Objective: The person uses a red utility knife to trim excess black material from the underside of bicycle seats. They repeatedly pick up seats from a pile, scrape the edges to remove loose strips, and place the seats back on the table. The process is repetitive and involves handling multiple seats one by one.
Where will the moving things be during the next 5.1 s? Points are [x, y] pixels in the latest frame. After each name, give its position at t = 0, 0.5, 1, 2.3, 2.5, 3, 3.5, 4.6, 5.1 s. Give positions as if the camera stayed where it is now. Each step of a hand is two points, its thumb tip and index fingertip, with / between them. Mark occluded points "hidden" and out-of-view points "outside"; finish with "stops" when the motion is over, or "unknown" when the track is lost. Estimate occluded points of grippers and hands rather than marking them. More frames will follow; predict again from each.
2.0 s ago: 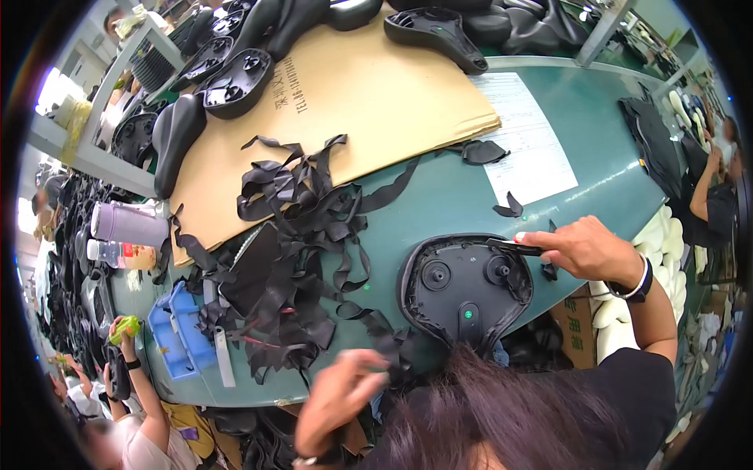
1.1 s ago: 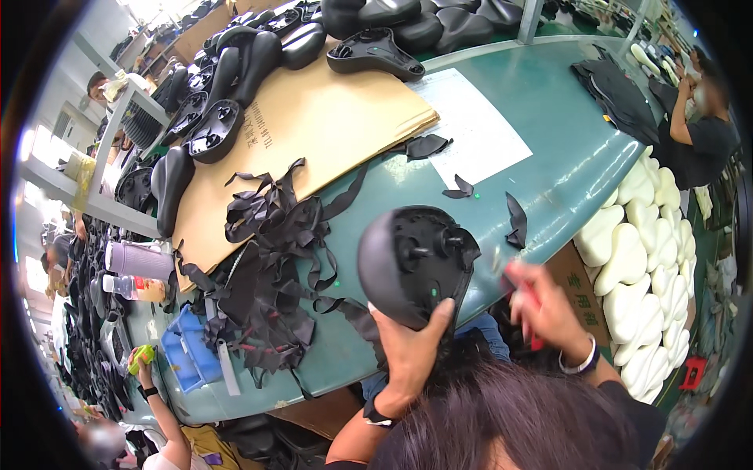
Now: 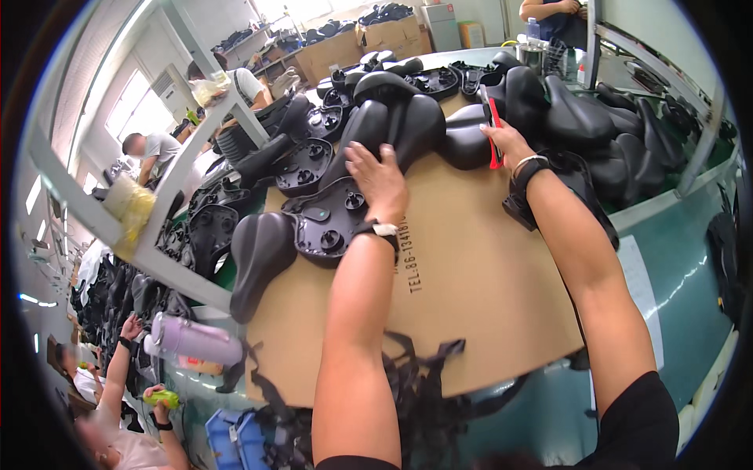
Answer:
red utility knife: [492, 127] [546, 186] [642, 251] [562, 462] outside [596, 409] outside outside [533, 468]
black bicycle seat with green sticker: [466, 136] [498, 199] [588, 252] [601, 265] stops
black bicycle seat: [365, 132] [366, 132] [441, 152] outside outside outside outside outside outside
black bicycle seat: [418, 127] [413, 143] [486, 155] [490, 174] stops
narrow black bicycle seat: [385, 87] [398, 88] [404, 126] stops
curved black trim strip: hidden hidden hidden hidden hidden [542, 435] [500, 462] [586, 413] [586, 413]
left hand: [394, 175]/[378, 142] [361, 169]/[332, 146] [447, 196]/[410, 160] [495, 449]/[461, 427] [470, 468]/[444, 446] outside outside [489, 469]/[476, 459] outside/[473, 462]
right hand: [479, 125]/[479, 119] [533, 193]/[525, 188] [632, 265]/[625, 254] [571, 469]/[550, 463] outside [571, 437]/[582, 406] outside/[556, 468] outside outside/[542, 463]

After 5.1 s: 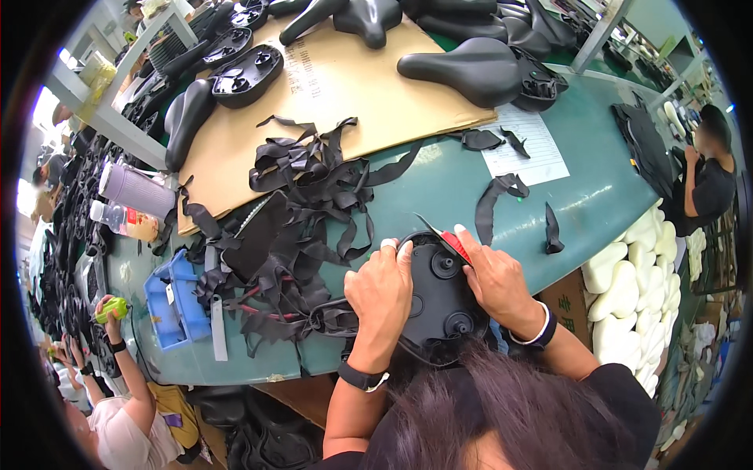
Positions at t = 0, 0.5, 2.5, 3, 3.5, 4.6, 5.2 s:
red utility knife: [453, 244] [471, 232] [521, 248] [530, 310] [507, 109] [513, 177] [496, 258]
black bicycle seat: [426, 301] [427, 289] [459, 285] [459, 285] [336, 159] [172, 90] [172, 90]
black bicycle seat: [368, 16] [368, 16] [368, 16] [368, 16] [368, 16] [388, 196] [410, 252]
left hand: [405, 245]/[389, 248] [448, 260]/[447, 248] [445, 243]/[433, 238] [188, 112]/[185, 105] [273, 169]/[287, 179] [379, 158]/[368, 143] [386, 200]/[380, 202]
right hand: [465, 272]/[459, 231] [471, 255]/[478, 208] [537, 265]/[516, 236] [529, 334]/[532, 295] [487, 124]/[491, 117] [503, 181]/[507, 153] [508, 280]/[489, 246]

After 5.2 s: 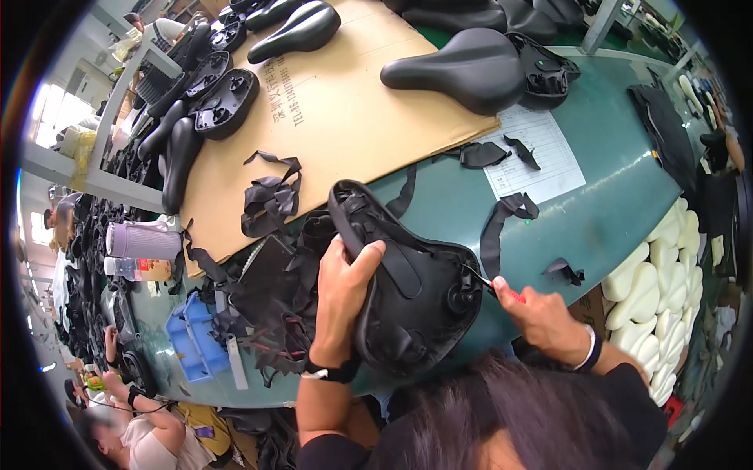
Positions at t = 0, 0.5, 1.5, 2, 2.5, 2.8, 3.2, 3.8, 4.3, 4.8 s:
red utility knife: [504, 290] [478, 243] [476, 260] [481, 301] [474, 270] [475, 235] [472, 231] [511, 266] [481, 274] [543, 288]
black bicycle seat: [409, 291] [397, 327] [398, 313] [395, 310] [386, 271] [439, 293] [439, 293] [439, 293] [439, 293] [402, 334]
left hand: [378, 244]/[375, 240] [362, 309]/[337, 293] [430, 276]/[428, 260] [337, 252]/[346, 286] [369, 199]/[355, 225] [401, 304]/[402, 321] [424, 326]/[412, 335] [259, 238]/[283, 243] [384, 206]/[393, 245] [377, 270]/[359, 243]
right hand: [516, 312]/[496, 280] [481, 262]/[487, 217] [472, 287]/[470, 241] [493, 321]/[484, 291] [492, 289]/[477, 264] [496, 243]/[466, 233] [496, 231]/[459, 238] [540, 286]/[516, 261] [505, 291]/[474, 266] [530, 300]/[537, 266]

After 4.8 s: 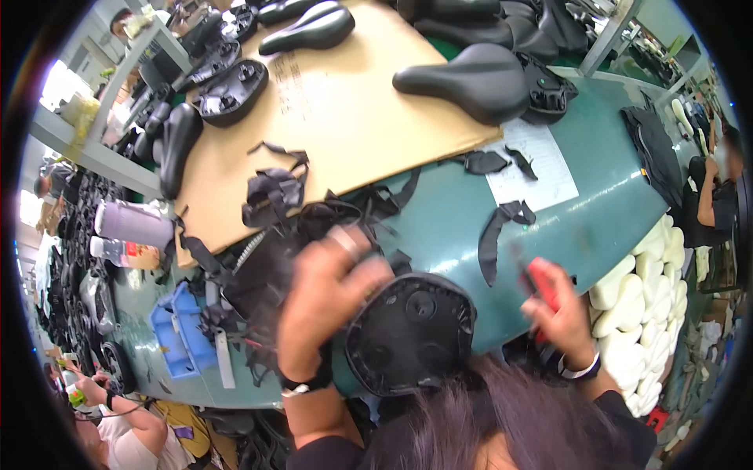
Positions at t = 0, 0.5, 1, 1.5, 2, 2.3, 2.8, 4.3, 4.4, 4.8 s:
red utility knife: [539, 291] [505, 87] [469, 333] [495, 257] [502, 280] [531, 199] [481, 280] [511, 284] [510, 285] [459, 270]
black bicycle seat with green sticker: [473, 82] [446, 79] [396, 291] [402, 281] [394, 326] [396, 331] [411, 321] [445, 313] stops
black bicycle seat: [409, 334] [198, 81] stops
bunch of black trimming scraps: [306, 214] [290, 237] hidden hidden hidden hidden hidden hidden hidden hidden
wide black trim strip: hidden hidden hidden hidden [470, 277] [479, 248] [398, 277] [423, 220] stops
long thin black trim strip: hidden hidden hidden hidden hidden hidden hidden [251, 360] [256, 346] [398, 317]
left hand: [382, 270]/[364, 242] [296, 200]/[274, 199] [321, 266]/[350, 260] [387, 245]/[378, 226] [361, 317]/[340, 292] [342, 341]/[294, 330] [428, 270]/[421, 274] [139, 335]/[174, 362] [139, 317]/[167, 342] [382, 261]/[388, 278]
right hand: [527, 303]/[532, 271] [499, 92]/[490, 81] [479, 317]/[461, 320] [513, 267]/[476, 255] [486, 305]/[499, 260] [515, 218]/[520, 180] [498, 295]/[477, 272] [538, 292]/[509, 272] [537, 296]/[508, 275] [496, 273]/[457, 259]

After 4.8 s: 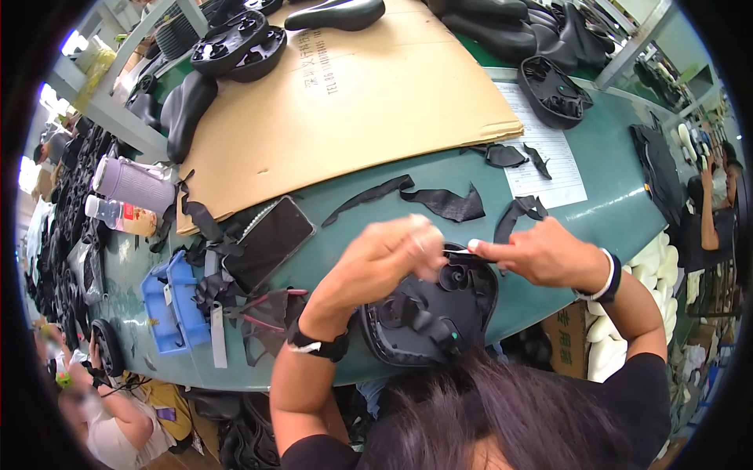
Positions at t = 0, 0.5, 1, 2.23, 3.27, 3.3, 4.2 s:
red utility knife: [482, 251] [515, 268] [518, 332] [472, 267] [324, 327] stops
black bicycle seat with green sticker: [429, 308] [453, 303] [477, 297] [118, 82] hidden hidden hidden
long thin black trim strip: [409, 300] [288, 139] stops
left hand: [419, 230]/[420, 249] [409, 341]/[388, 323] [473, 334]/[419, 296] [373, 205]/[377, 198] [284, 311]/[275, 308] [257, 317]/[248, 314] [284, 372]/[286, 349]
right hand: [514, 260]/[479, 242] [530, 282]/[513, 253] [510, 345]/[517, 309] [491, 247]/[464, 254] [327, 254]/[334, 257] [288, 256]/[290, 251] [265, 344]/[268, 333]

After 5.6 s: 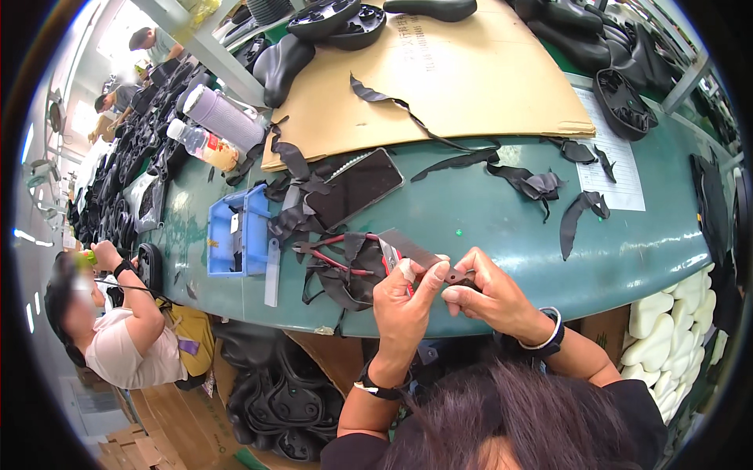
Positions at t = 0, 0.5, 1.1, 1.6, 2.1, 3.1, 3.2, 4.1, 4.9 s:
red utility knife: [392, 258] [392, 258] [392, 258] [384, 280] [372, 275] [430, 259] [434, 261] [418, 248] [417, 244]
steel snap-off blade: [418, 255] [423, 254] [425, 260] [450, 273] [453, 310] [430, 262] [432, 264] [447, 272] [458, 277]
left hand: [440, 265]/[440, 262] [445, 270]/[432, 289] [448, 280]/[441, 285] [405, 269]/[399, 268] [374, 256]/[390, 250] [433, 256]/[436, 242] [438, 259]/[435, 242] [455, 269]/[434, 229] [455, 267]/[436, 230]
right hand: [445, 290]/[455, 276] [450, 297]/[460, 286] [455, 298]/[461, 294] [479, 287]/[485, 298] [484, 320]/[493, 328] [485, 282]/[470, 285] [480, 289]/[469, 288] [484, 290]/[480, 291] [484, 309]/[480, 310]

